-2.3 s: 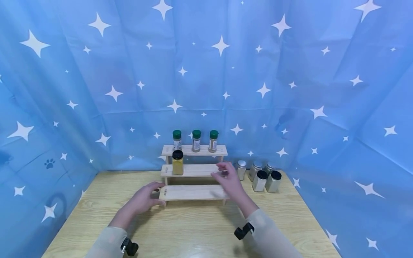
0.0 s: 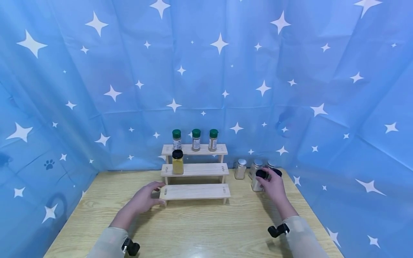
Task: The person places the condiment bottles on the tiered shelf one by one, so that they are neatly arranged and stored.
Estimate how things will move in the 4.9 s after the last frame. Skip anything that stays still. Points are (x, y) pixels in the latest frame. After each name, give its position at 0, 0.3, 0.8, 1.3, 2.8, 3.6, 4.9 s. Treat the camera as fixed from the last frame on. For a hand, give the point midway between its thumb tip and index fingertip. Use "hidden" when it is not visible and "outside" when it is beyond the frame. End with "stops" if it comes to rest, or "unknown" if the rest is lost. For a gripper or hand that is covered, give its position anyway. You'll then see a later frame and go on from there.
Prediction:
black-capped jar of white seasoning: (258, 181) (259, 178) (252, 173) (243, 170) (209, 161) (198, 161) (196, 162)
right hand: (264, 173) (264, 170) (257, 165) (248, 161) (212, 153) (200, 153) (201, 153)

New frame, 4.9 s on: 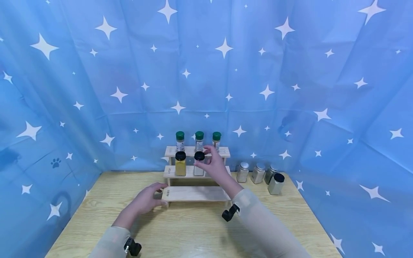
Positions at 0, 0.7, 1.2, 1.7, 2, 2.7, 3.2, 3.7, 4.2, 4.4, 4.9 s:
black-capped jar of pale green seasoning: (276, 184) (276, 184) (276, 184) (275, 185) (276, 184) (275, 185) (275, 185) (272, 185) (258, 180) (253, 177) (243, 171)
right hand: (204, 155) (250, 167) (283, 169) (285, 175) (283, 176) (284, 177) (283, 179) (279, 178) (265, 173) (260, 170) (249, 164)

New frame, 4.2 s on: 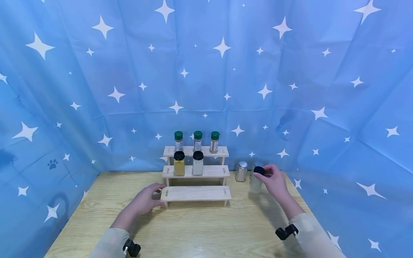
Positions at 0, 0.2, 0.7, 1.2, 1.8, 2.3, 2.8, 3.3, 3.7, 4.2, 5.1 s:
black-capped jar of pale green seasoning: (257, 178) (252, 176) (241, 170) (229, 165) (219, 163) stops
right hand: (263, 171) (258, 169) (248, 163) (235, 158) (224, 156) (219, 158) (220, 157) (220, 157) (232, 160) (247, 163) (248, 163)

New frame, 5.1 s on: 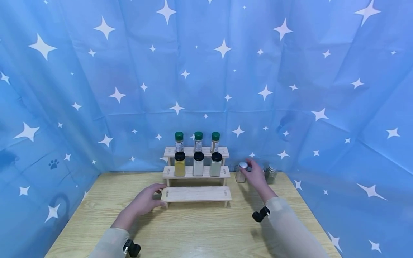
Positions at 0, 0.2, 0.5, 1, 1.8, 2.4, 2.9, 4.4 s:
silver-capped jar of beige seasoning: (241, 173) (241, 172) (241, 173) (243, 175) (244, 179) (230, 185) (211, 187) (178, 188)
right hand: (248, 164) (248, 165) (247, 167) (248, 170) (250, 173) (235, 178) (216, 180) (180, 181)

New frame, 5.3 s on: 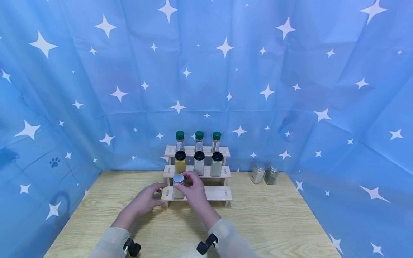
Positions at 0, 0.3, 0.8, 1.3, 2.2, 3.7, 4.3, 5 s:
silver-capped jar of off-white seasoning: (257, 173) (257, 173) (257, 173) (257, 173) (257, 174) (254, 177) (249, 181) (234, 188)
right hand: (182, 180) (191, 183) (233, 177) (267, 170) (266, 166) (260, 170) (255, 175) (240, 183)

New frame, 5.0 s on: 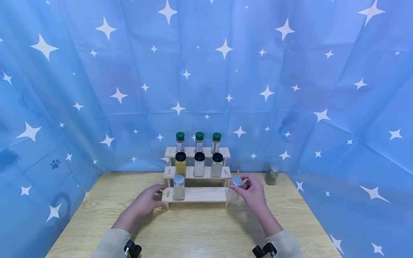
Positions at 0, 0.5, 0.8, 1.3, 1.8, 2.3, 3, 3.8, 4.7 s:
silver-capped jar of off-white seasoning: (235, 189) (219, 191) (211, 190) (201, 189) stops
right hand: (240, 184) (223, 186) (214, 185) (204, 183) (201, 182) (201, 182) (201, 182) (231, 186) (278, 175)

